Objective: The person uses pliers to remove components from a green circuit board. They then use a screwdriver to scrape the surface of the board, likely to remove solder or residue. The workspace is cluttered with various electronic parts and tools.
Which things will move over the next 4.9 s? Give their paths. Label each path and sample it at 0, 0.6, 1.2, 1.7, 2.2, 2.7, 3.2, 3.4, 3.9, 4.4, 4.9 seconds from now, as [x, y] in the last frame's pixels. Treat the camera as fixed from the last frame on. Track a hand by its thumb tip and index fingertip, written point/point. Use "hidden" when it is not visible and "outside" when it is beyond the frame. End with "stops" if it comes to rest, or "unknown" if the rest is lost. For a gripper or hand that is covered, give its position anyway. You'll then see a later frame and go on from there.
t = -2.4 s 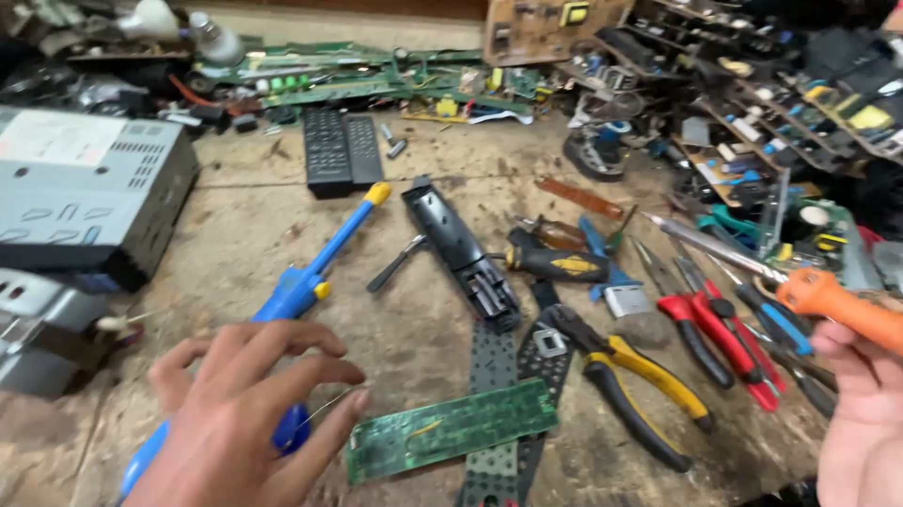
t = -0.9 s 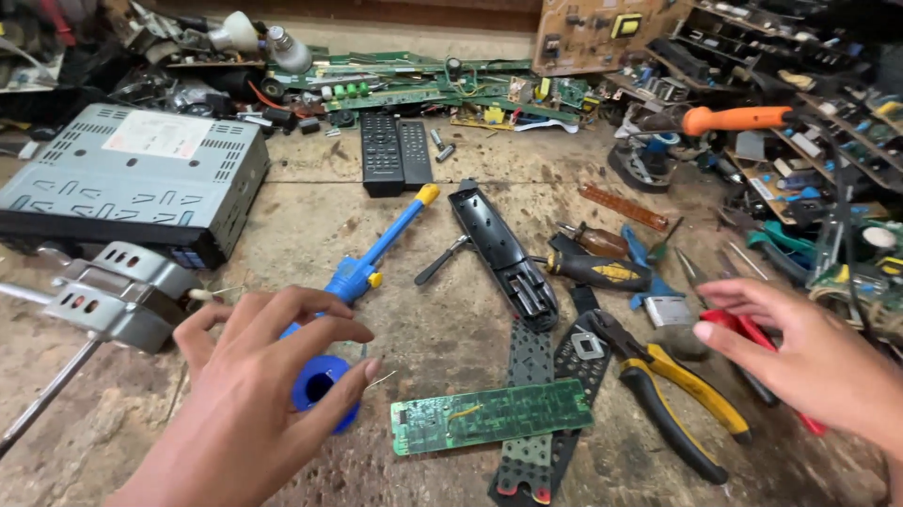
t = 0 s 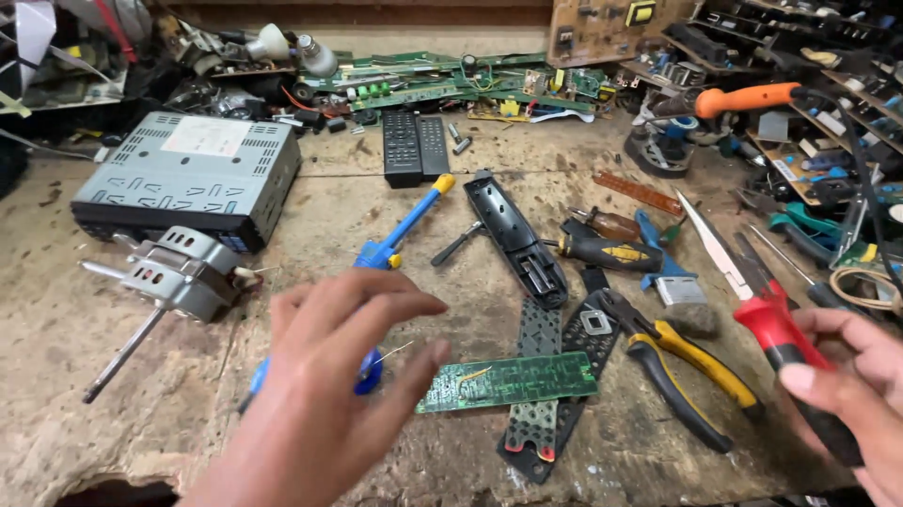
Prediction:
red and black long-nose pliers: [769, 321] [435, 352] [413, 369] [485, 421] [518, 405] [414, 399] [404, 452] [403, 437] [380, 398] [376, 392] [381, 389]
long green circuit board: [505, 382] [505, 382] [505, 382] [505, 382] [505, 382] [505, 382] [497, 335] [497, 335] [492, 336] stops
left hand: [449, 358]/[445, 315] [425, 376]/[433, 352] [378, 404]/[409, 337] [452, 429]/[460, 377] [493, 441]/[468, 431] [401, 420]/[368, 385] [391, 450]/[365, 458] [381, 448]/[332, 493] [387, 406]/[358, 409] [360, 421]/[347, 415] [345, 434]/[348, 424]
right hand: [789, 370]/[788, 326] [556, 410]/[536, 341] [522, 447]/[483, 400] [483, 488]/[463, 436] [477, 486]/[466, 426] [546, 375]/[537, 336] [529, 359]/[518, 326] [526, 362]/[519, 330] [520, 368]/[509, 319] [519, 368]/[507, 322] [518, 371]/[508, 326]

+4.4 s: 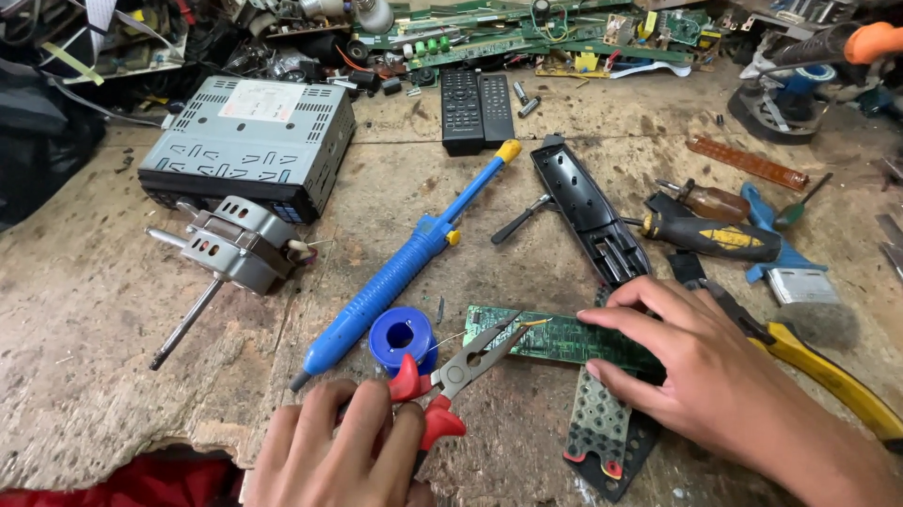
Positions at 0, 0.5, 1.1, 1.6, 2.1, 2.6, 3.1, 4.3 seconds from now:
red and black long-nose pliers: [432, 392] [437, 390] [422, 406] [421, 395] [424, 395] [430, 385] [430, 380] [405, 387]
left hand: [415, 426]/[400, 416] [398, 440]/[402, 429] [452, 437]/[402, 383] [425, 403]/[390, 447] [442, 434]/[398, 421] [436, 399]/[412, 422] [427, 390]/[413, 418] [414, 390]/[403, 370]

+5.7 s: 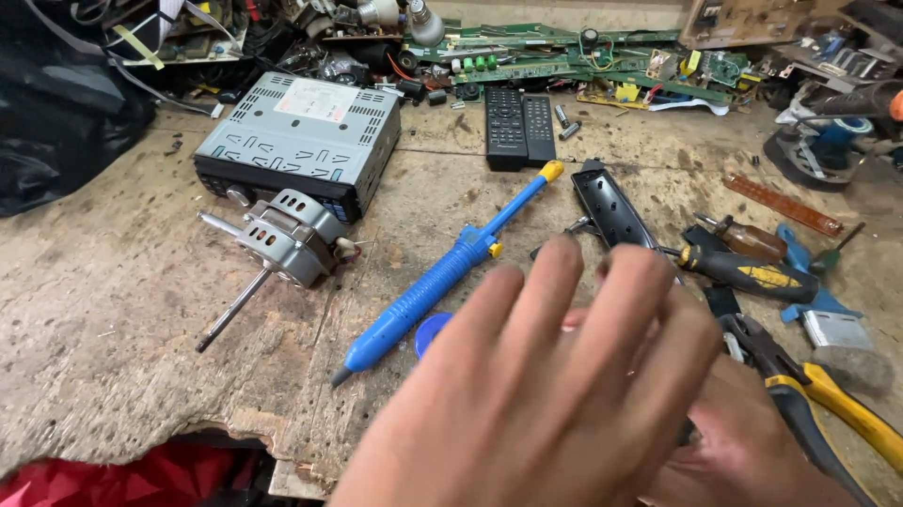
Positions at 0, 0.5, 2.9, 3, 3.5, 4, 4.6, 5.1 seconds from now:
red and black long-nose pliers: hidden [680, 312] [815, 300] [760, 294] [768, 297] [741, 314] [733, 333] [717, 326]
long green circuit board: hidden [638, 363] [642, 422] [637, 434] [614, 364] [627, 373] [631, 385] [632, 382]
left hand: [606, 317]/[634, 327] [550, 341]/[562, 322] [551, 376]/[569, 367] [559, 379]/[568, 371] [552, 369]/[556, 368] [556, 385]/[557, 379] [568, 420]/[567, 373] [569, 415]/[568, 378]
right hand: [570, 444]/[572, 349] [671, 341]/[705, 270] [851, 251]/[802, 234] [867, 277]/[846, 285] [845, 274]/[824, 264] [843, 307]/[843, 316] [821, 270]/[775, 285] [811, 302]/[804, 313]

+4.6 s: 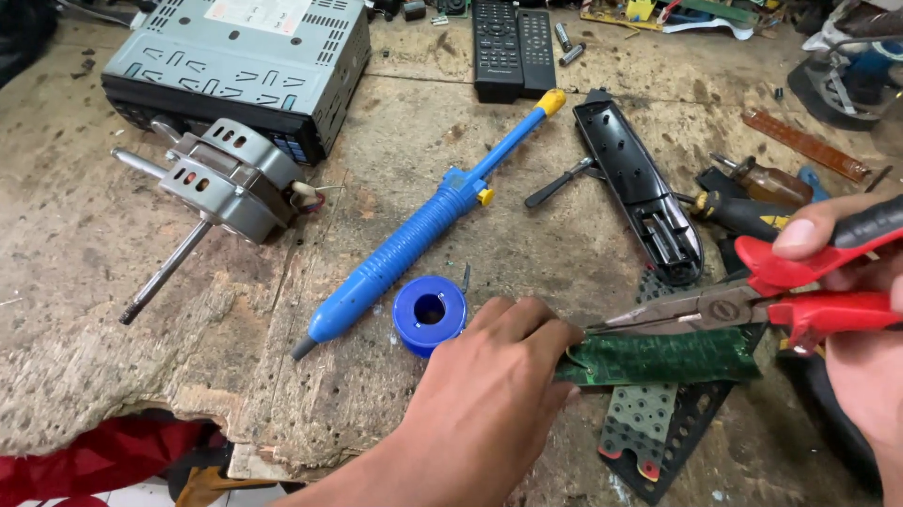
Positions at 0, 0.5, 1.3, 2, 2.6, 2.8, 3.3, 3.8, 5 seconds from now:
red and black long-nose pliers: [769, 296] [755, 288] [720, 288] [693, 282] [719, 256] [736, 229] [778, 227] [693, 263] [662, 245]
long green circuit board: [649, 356] [652, 354] [650, 356] [652, 357] [665, 384] [665, 384] [665, 384] [649, 371] [639, 367]
left hand: [574, 395]/[573, 342] [575, 390]/[575, 348] [572, 392]/[570, 355] [572, 395]/[564, 351] [863, 264]/[728, 81] outside/[765, 66] unknown
right hand: [899, 222]/[826, 240] [883, 262]/[869, 275] [890, 202]/[830, 160] [827, 136]/[774, 142] [738, 134]/[801, 111] [710, 151]/[892, 75] [702, 204]/[810, 182] [718, 178]/[781, 206] [709, 118]/[755, 129]

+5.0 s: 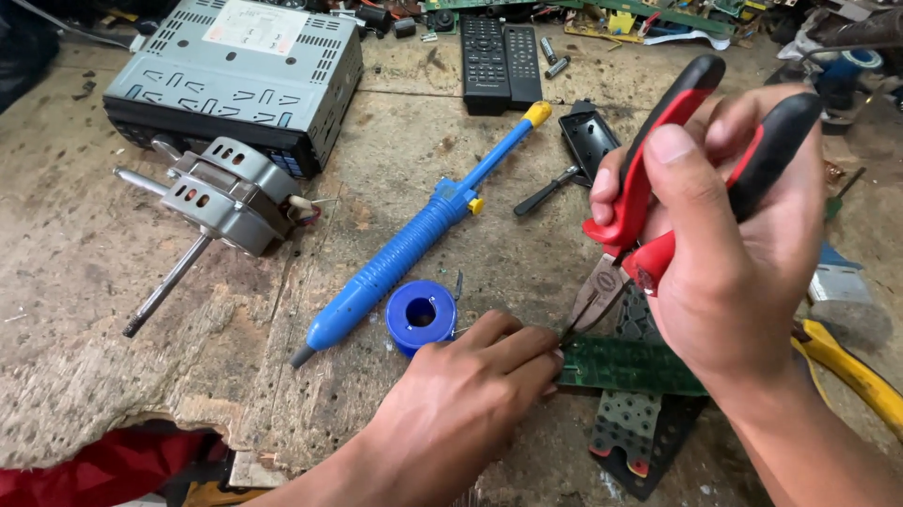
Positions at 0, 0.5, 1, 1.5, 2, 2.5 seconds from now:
red and black long-nose pliers: [631, 251] [643, 245] [685, 220] [684, 257] [670, 224] [617, 195]
long green circuit board: [621, 366] [639, 376] [639, 376] [655, 390] [663, 370] [647, 371]
left hand: [550, 380]/[537, 384] [591, 373]/[573, 322] [879, 236]/[694, 41] [849, 224]/[737, 120] [743, 189]/[692, 124] [679, 157]/[641, 118]
right hand: [665, 135]/[708, 143] [651, 117]/[644, 125] [637, 137]/[728, 35] [634, 350]/[674, 144] [650, 405]/[634, 347] [654, 403]/[635, 354]

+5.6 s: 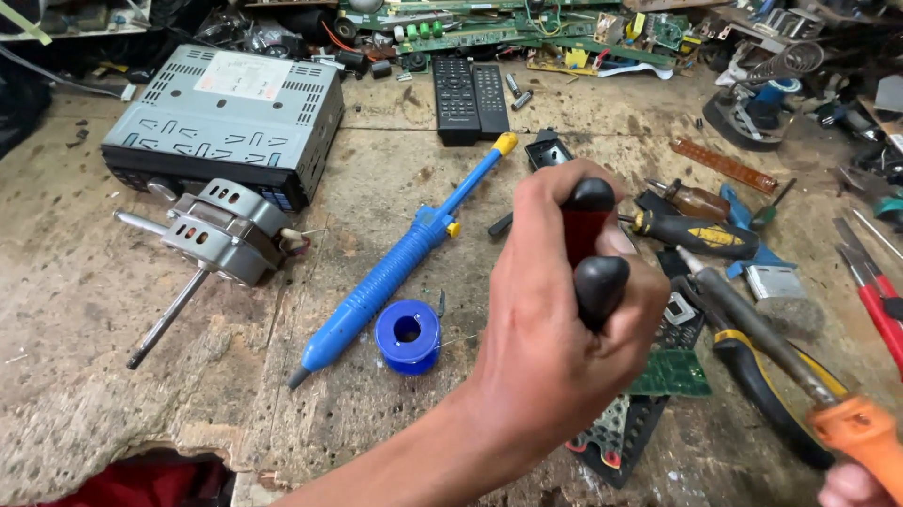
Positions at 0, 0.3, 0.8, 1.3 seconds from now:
orange-handled soldering iron: hidden [727, 365] [701, 370] [691, 378]
red and black long-nose pliers: [590, 268] [555, 255] [543, 255] [548, 244]
left hand: [619, 255]/[611, 196] [590, 238]/[581, 191] [570, 238]/[565, 194] [581, 255]/[566, 196]

